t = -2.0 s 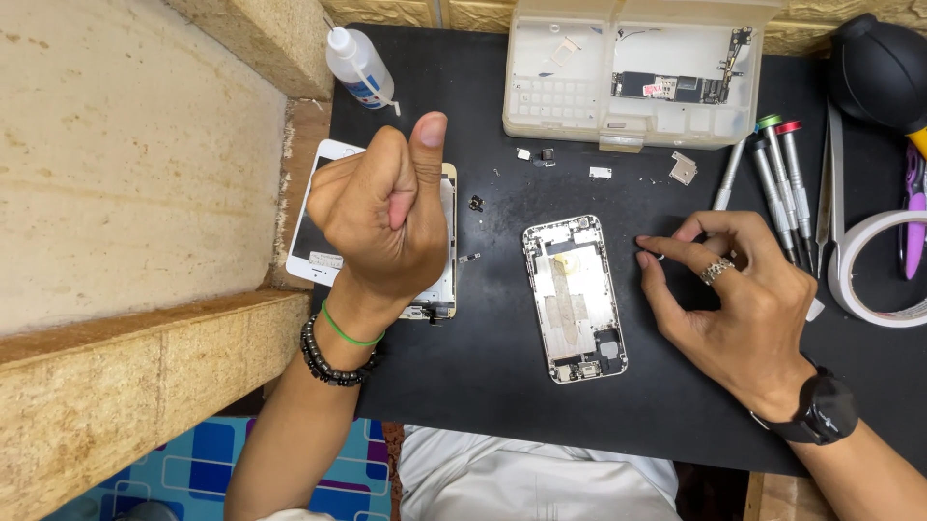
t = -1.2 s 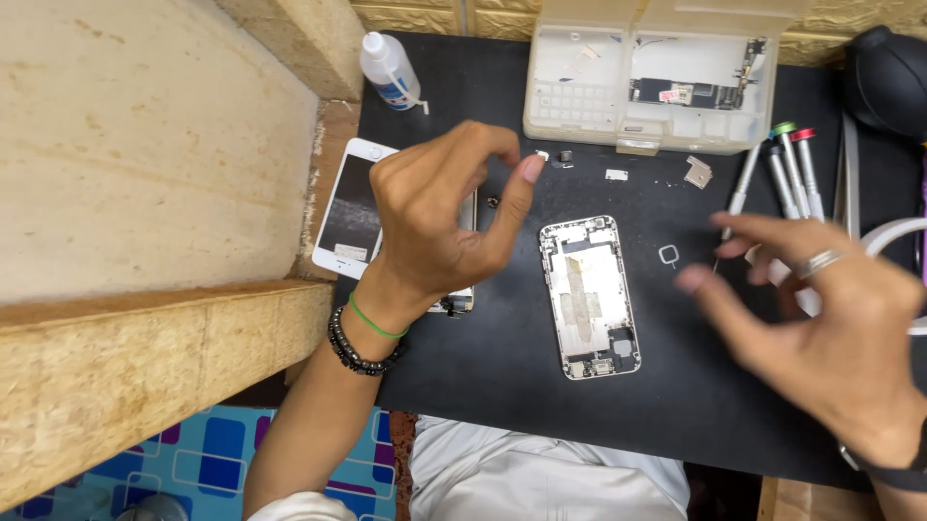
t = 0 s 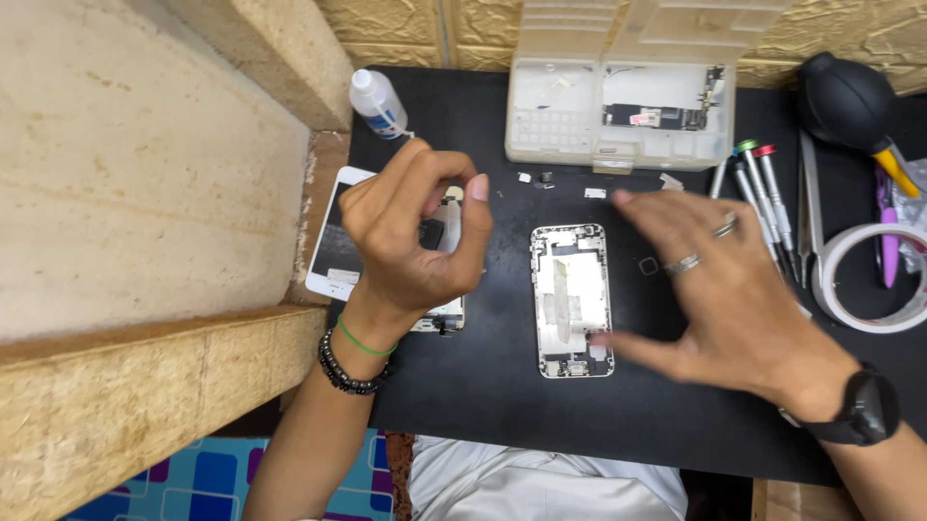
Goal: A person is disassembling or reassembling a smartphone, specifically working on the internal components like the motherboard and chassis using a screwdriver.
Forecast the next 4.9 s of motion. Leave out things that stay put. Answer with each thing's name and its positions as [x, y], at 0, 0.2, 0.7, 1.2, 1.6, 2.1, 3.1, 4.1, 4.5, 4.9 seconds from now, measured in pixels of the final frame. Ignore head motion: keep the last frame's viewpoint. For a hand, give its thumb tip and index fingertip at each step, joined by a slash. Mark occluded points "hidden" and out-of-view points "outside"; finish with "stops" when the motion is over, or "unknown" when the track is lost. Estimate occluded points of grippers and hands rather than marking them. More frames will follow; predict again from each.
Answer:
red-capped screwdriver: [776, 203] [776, 203] [776, 203] [776, 203] [812, 180] [835, 225] [789, 269] [708, 260] stops
left hand: [475, 172]/[471, 193] [469, 164]/[468, 180] [457, 160]/[461, 173] [462, 161]/[463, 174] [439, 173]/[442, 174] [418, 255]/[423, 241] [497, 193]/[517, 195] [536, 254]/[548, 235] [547, 258]/[551, 245] [525, 214]/[529, 208]
right hand: [602, 347]/[624, 199] [727, 230]/[751, 159] [786, 198]/[796, 162] [790, 190]/[802, 139] [795, 181]/[830, 106] [815, 225]/[852, 163] [760, 256]/[848, 245] [699, 291]/[804, 296] [696, 289]/[793, 286] [704, 289]/[800, 287]

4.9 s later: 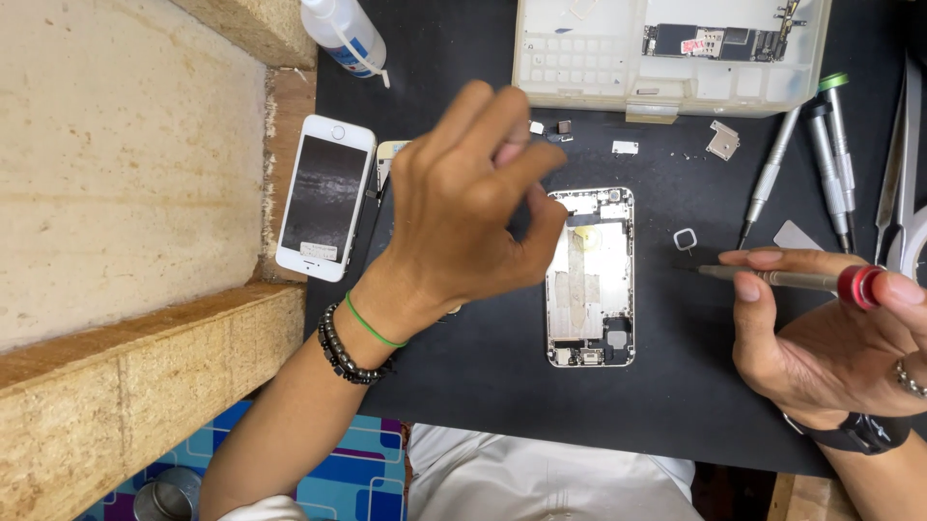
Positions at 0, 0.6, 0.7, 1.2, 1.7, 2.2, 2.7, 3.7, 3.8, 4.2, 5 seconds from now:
red-capped screwdriver: [785, 278] [783, 281] [781, 281] [782, 284] [781, 284] [801, 297] [714, 365] [697, 363] [698, 363] [675, 374] [684, 358]
left hand: [527, 187]/[533, 181] [532, 230]/[527, 232] [534, 231]/[546, 235] [522, 229]/[529, 230] [504, 193]/[523, 208] [508, 211]/[498, 218] [498, 201]/[483, 205] stops
right hand: [748, 277]/[899, 301] [747, 278]/[902, 309] [749, 278]/[904, 312] [744, 280]/[902, 315] [745, 281]/[904, 313] [752, 286]/[866, 283] [671, 365]/[795, 358] [656, 355]/[783, 382] [656, 356]/[782, 379] [638, 369]/[751, 419] [645, 345]/[728, 366]

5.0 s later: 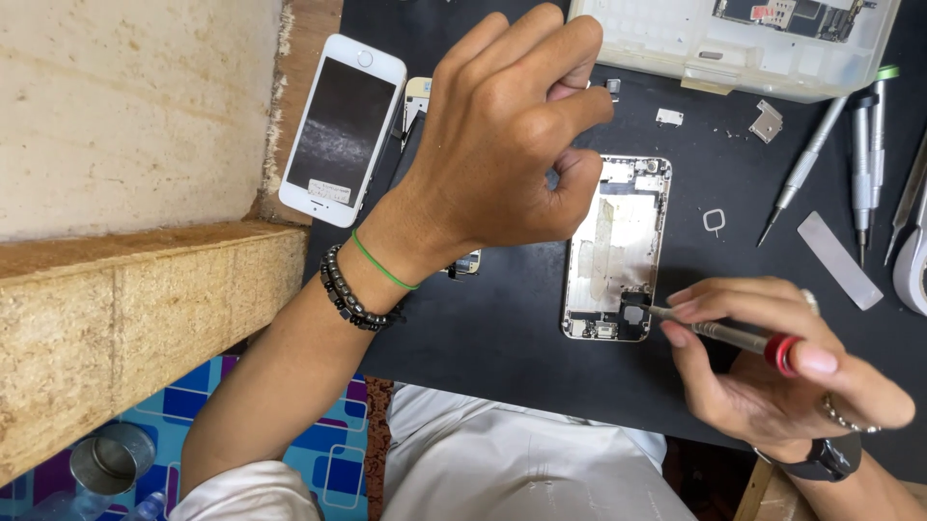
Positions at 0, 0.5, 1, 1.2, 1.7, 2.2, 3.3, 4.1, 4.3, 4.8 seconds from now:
red-capped screwdriver: [721, 331] [718, 328] [724, 320] [726, 312] [730, 315] [728, 316] [727, 332] [823, 249] [825, 239] [825, 235]
left hand: [554, 148]/[545, 145] [556, 147]/[563, 140] [556, 146]/[579, 130] [558, 145]/[585, 130] [557, 145]/[584, 130] [557, 145]/[579, 133] [556, 149]/[566, 139] [640, 260]/[700, 226] [650, 307]/[698, 264] [660, 313]/[672, 273]
right hand: [673, 318]/[782, 338] [664, 327]/[803, 349] [658, 311]/[815, 332] [684, 317]/[818, 323] [655, 310]/[824, 321] [653, 311]/[822, 320] [671, 324]/[824, 348] [768, 244]/outside [767, 238]/outside [767, 236]/outside

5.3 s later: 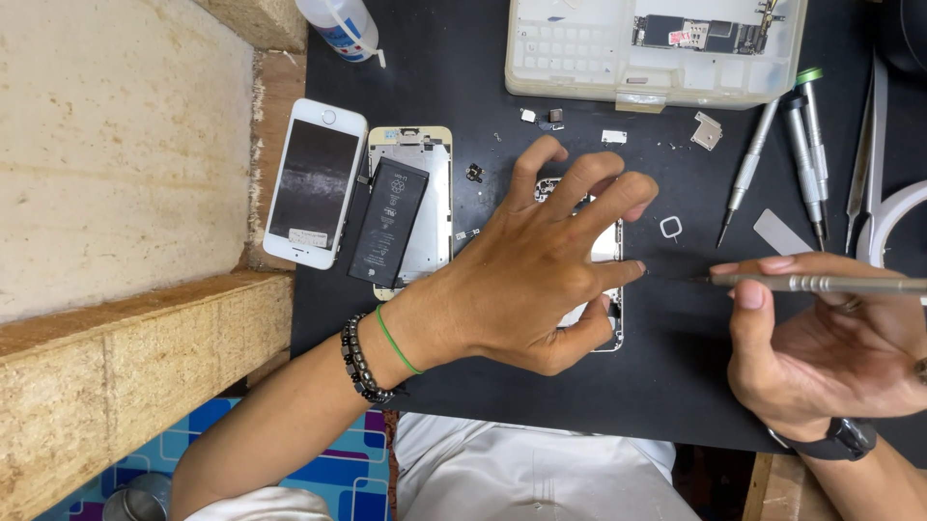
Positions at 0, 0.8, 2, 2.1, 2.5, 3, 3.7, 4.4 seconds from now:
red-capped screwdriver: [818, 284] [707, 319] [691, 347] [683, 344] [688, 342] [686, 342] [696, 325] [728, 309]
left hand: [603, 301]/[618, 281] [572, 281]/[564, 272] [565, 272]/[565, 266] [564, 271]/[566, 265] [563, 267]/[576, 261] [564, 266]/[574, 260] [561, 268]/[578, 262] [564, 266]/[583, 261]
right hand: [756, 261]/[887, 307] [677, 317]/[747, 316] [651, 332]/[743, 348] [628, 346]/[751, 361] [634, 326]/[762, 372] [640, 333]/[755, 365] [645, 315]/[777, 344] [669, 296]/[860, 305]

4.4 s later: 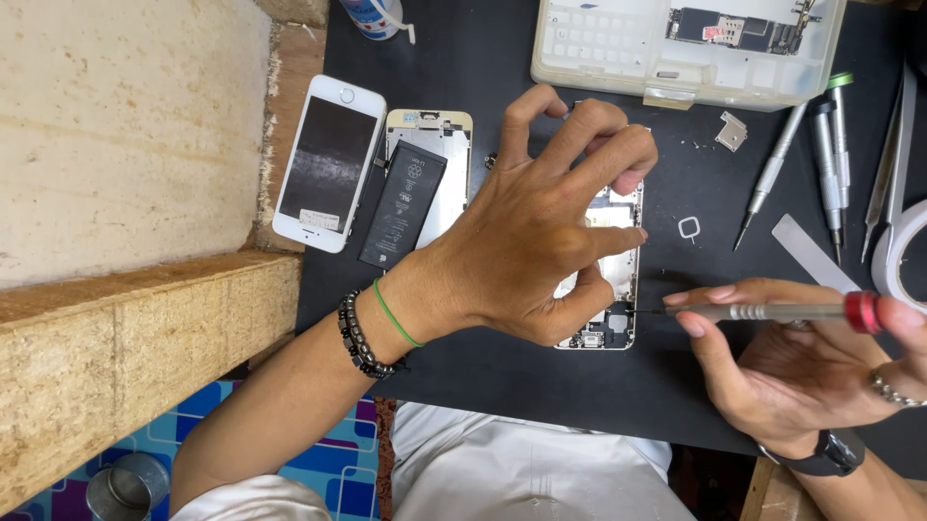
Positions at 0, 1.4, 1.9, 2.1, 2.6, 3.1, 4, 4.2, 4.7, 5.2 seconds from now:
red-capped screwdriver: [753, 311] [804, 243] [799, 243] [798, 248] [792, 260] [792, 257] [811, 326] [720, 350] [683, 344] [678, 352]
left hand: [591, 260]/[610, 255] [622, 326]/[623, 290] [624, 321]/[621, 294] [624, 322]/[637, 284] [625, 327]/[678, 270] [630, 330]/[678, 281] [618, 299]/[648, 260] [604, 279]/[601, 263] [594, 268]/[575, 261] [596, 268]/[577, 261]
right hand: [688, 296]/[900, 311] [737, 240]/[925, 202] [733, 238]/[916, 205] [732, 242]/[912, 218] [725, 249]/[896, 241] [725, 247]/[898, 230] [707, 304]/[925, 340] [801, 362]/[684, 335] [613, 340]/[766, 334] [613, 349]/[741, 347]

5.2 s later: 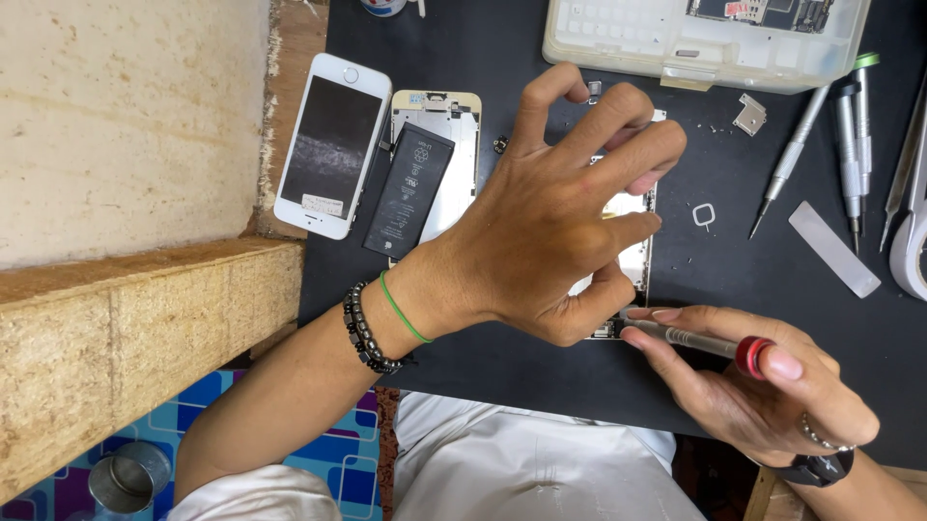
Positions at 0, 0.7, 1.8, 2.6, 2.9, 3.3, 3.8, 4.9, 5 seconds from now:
red-capped screwdriver: [692, 340] [670, 358] [687, 347] [695, 321] [702, 323] [692, 330] [696, 334] [814, 256] [813, 257]
left hand: [613, 252]/[593, 244] [603, 248]/[596, 238] [598, 232]/[592, 225] [601, 234]/[596, 225] [602, 236]/[596, 227] [600, 236]/[596, 227] [598, 235]/[596, 227] [647, 331]/[668, 293] [644, 336]/[662, 297]
right hand: [624, 337]/[759, 334] [612, 365]/[667, 323] [633, 335]/[745, 359] [645, 326]/[781, 327] [647, 323]/[792, 326] [640, 334]/[773, 333] [646, 334]/[784, 339] [765, 268]/outside [764, 267]/[925, 217]

